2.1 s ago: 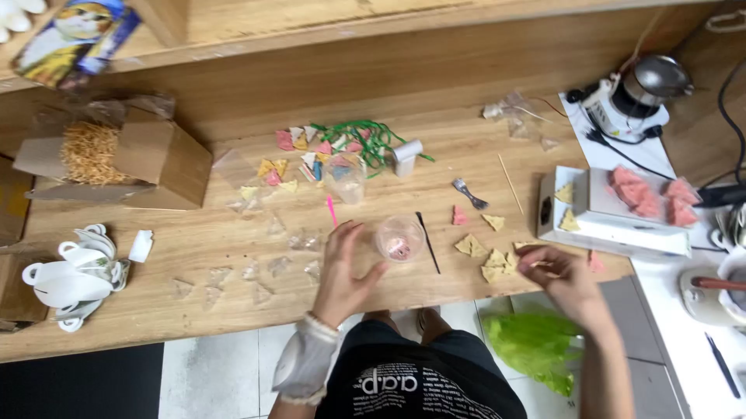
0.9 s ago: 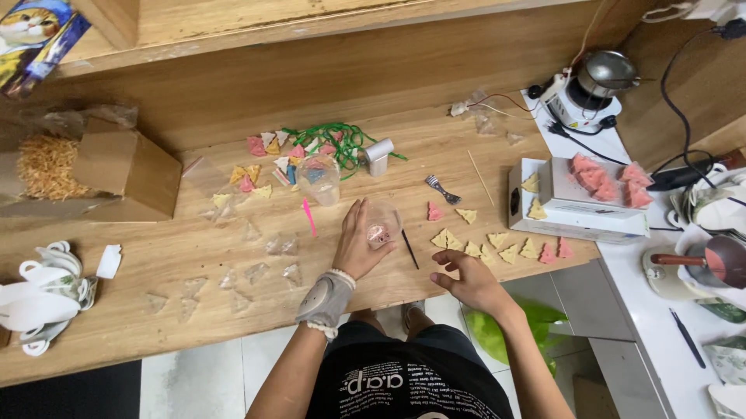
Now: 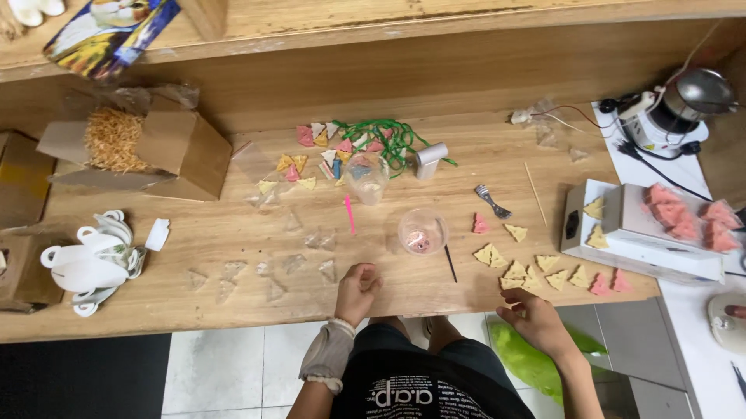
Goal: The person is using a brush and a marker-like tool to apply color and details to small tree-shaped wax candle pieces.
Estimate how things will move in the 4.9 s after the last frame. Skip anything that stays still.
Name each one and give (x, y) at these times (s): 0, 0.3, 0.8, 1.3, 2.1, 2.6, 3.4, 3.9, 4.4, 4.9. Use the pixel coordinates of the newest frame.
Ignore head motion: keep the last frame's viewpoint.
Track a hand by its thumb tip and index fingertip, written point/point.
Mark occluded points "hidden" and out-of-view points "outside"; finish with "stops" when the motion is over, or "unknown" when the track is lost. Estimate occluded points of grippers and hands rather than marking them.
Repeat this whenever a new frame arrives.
pink tree-shaped wax candle: (661, 198) (661, 198) (661, 198) (661, 198) (661, 198) (661, 198) (478, 251) (432, 274) (434, 281) (401, 275)
left hand: (382, 280)/(374, 269) (383, 282)/(378, 268) (366, 294)/(362, 285) (404, 361)/(408, 354) (357, 298)/(359, 295) (377, 296)/(380, 291) (425, 251)/(458, 240) (408, 270)/(429, 254) (412, 271)/(436, 256) (380, 272)/(402, 254)
right hand: (500, 310)/(507, 295) (514, 306)/(519, 291) (504, 266)/(506, 251) (518, 340)/(522, 328) (506, 320)/(509, 306) (652, 239)/(679, 221) (476, 274)/(488, 214) (426, 293)/(424, 252) (436, 266)/(433, 263) (555, 227)/(554, 222)

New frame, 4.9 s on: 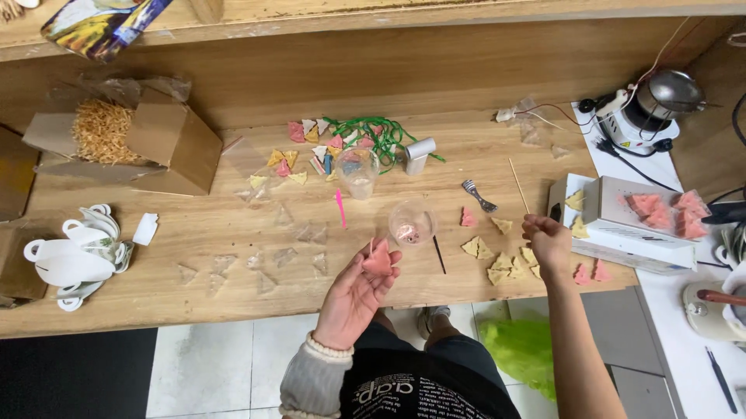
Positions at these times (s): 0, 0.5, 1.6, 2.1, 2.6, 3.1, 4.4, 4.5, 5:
pink tree-shaped wax candle: (378, 261) (368, 251) (408, 252) (412, 238) stops
thin wooden skewer: (520, 187) (506, 198) (500, 246) (494, 231) (492, 222) (495, 215) (499, 235) stops
left hand: (357, 258)/(379, 242) (346, 249)/(366, 235) (394, 240)/(413, 224) (399, 226)/(417, 213) (396, 224)/(416, 212) (399, 225)/(420, 211) (399, 229)/(420, 210) stops
right hand: (525, 219)/(524, 214) (509, 215)/(514, 218) (441, 238)/(440, 231) (442, 223)/(437, 223) (438, 216)/(434, 218) (440, 217)/(435, 221) (446, 222)/(441, 216) (446, 225)/(447, 221) (441, 226)/(448, 224)

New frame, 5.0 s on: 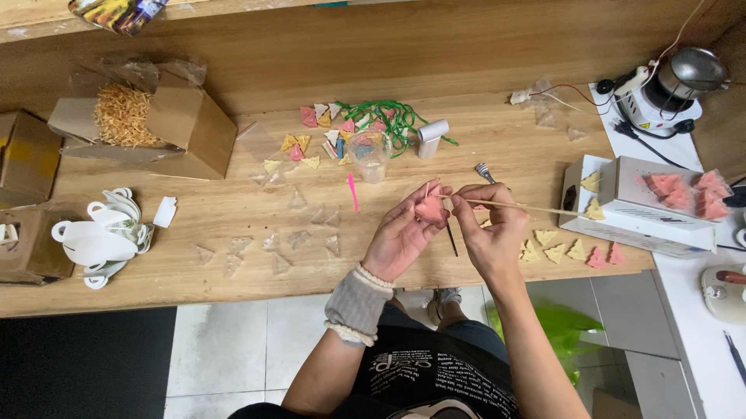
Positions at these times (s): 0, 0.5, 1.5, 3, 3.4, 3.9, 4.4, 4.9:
thin wooden skewer: (515, 206) (503, 227) (503, 223) (494, 229) (493, 212) (508, 220) (498, 230) (496, 228)
right hand: (456, 200)/(464, 197) (456, 197)/(465, 198) (452, 198)/(462, 200) (447, 203)/(452, 203) (455, 199)/(457, 199) (449, 199)/(457, 201) (447, 208)/(453, 210) (446, 204)/(452, 203)

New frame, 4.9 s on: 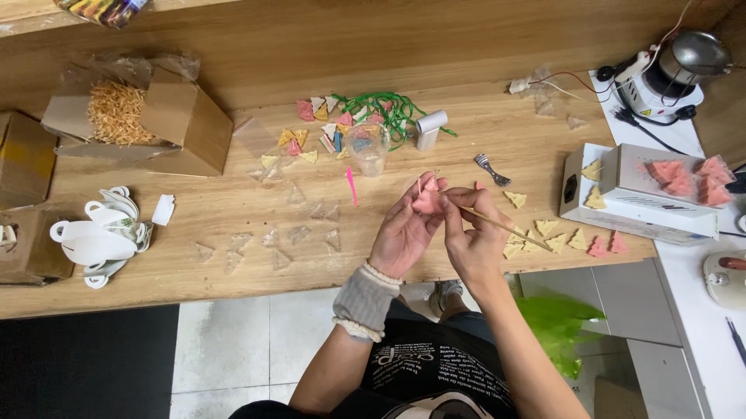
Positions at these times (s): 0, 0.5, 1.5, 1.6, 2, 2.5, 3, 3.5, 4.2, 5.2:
thin wooden skewer: (497, 223) (493, 223) (494, 226) (496, 224) (493, 221) (491, 240) (487, 235) (487, 234) (482, 224) (490, 205)
right hand: (446, 199)/(452, 199) (443, 200)/(448, 201) (438, 205)/(444, 208) (442, 200)/(448, 203) (442, 206)/(450, 209) (442, 208)/(451, 211) (437, 209)/(442, 207) stops

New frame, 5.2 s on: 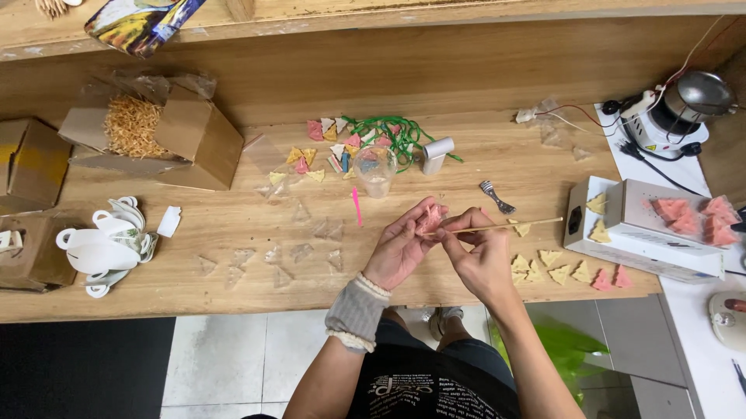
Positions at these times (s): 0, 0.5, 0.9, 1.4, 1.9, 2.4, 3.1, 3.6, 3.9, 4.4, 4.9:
pink tree-shaped wax candle: (429, 221) (427, 220) (426, 219) (426, 218) (428, 216) (427, 217) (427, 210) stops
thin wooden skewer: (494, 227) (493, 226) (496, 226) (492, 223) (495, 220) (499, 216) (502, 213) (489, 224) (498, 226) (494, 227) (491, 223)
left hand: (410, 222)/(432, 199) (410, 222)/(430, 199) (409, 220)/(428, 198) (409, 217)/(428, 197) (412, 217)/(429, 196) (412, 215)/(428, 196) (413, 209)/(428, 190) stops
right hand: (440, 231)/(444, 231) (442, 234)/(448, 233) (444, 234)/(447, 233) (441, 230)/(445, 230) (443, 229)/(446, 227) (449, 227)/(453, 227) (448, 222)/(454, 221) (449, 226)/(451, 224) (451, 220)/(456, 220) (450, 222)/(454, 222) (448, 215)/(454, 215)

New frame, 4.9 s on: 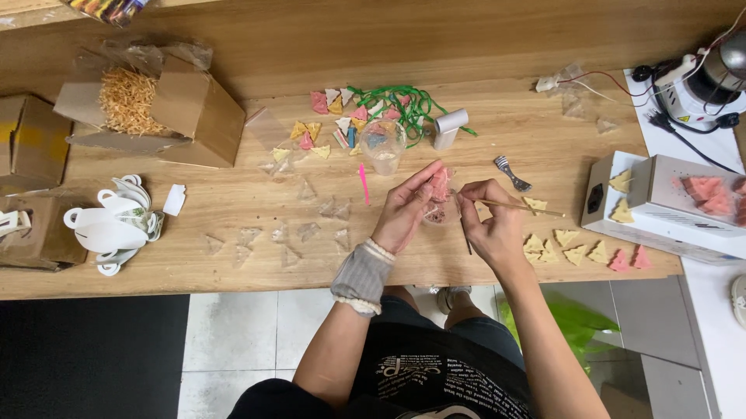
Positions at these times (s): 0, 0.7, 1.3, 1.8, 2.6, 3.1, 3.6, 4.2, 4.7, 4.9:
pink tree-shaped wax candle: (438, 184) (438, 183) (437, 183) (437, 183) (439, 183) (439, 181) (448, 195) (443, 198) (436, 199) (437, 196)
thin wooden skewer: (508, 205) (509, 188) (508, 192) (510, 188) (503, 185) (507, 191) (548, 206) (466, 192) stops
left hand: (429, 186)/(439, 163) (427, 182)/(440, 162) (425, 182)/(437, 162) (426, 182)/(438, 162) (424, 182)/(439, 164) (423, 179)/(439, 162) (444, 208)/(455, 180) (441, 210)/(441, 183) (436, 207)/(436, 175) (435, 209)/(435, 171)
right hand: (461, 196)/(468, 195) (463, 181)/(468, 182) (462, 189)/(466, 188) (461, 187)/(467, 187) (465, 172)/(472, 174) (465, 170)/(472, 174) (501, 196)/(506, 196) (499, 188)/(511, 193) (516, 177)/(527, 180) (534, 163)/(533, 165)

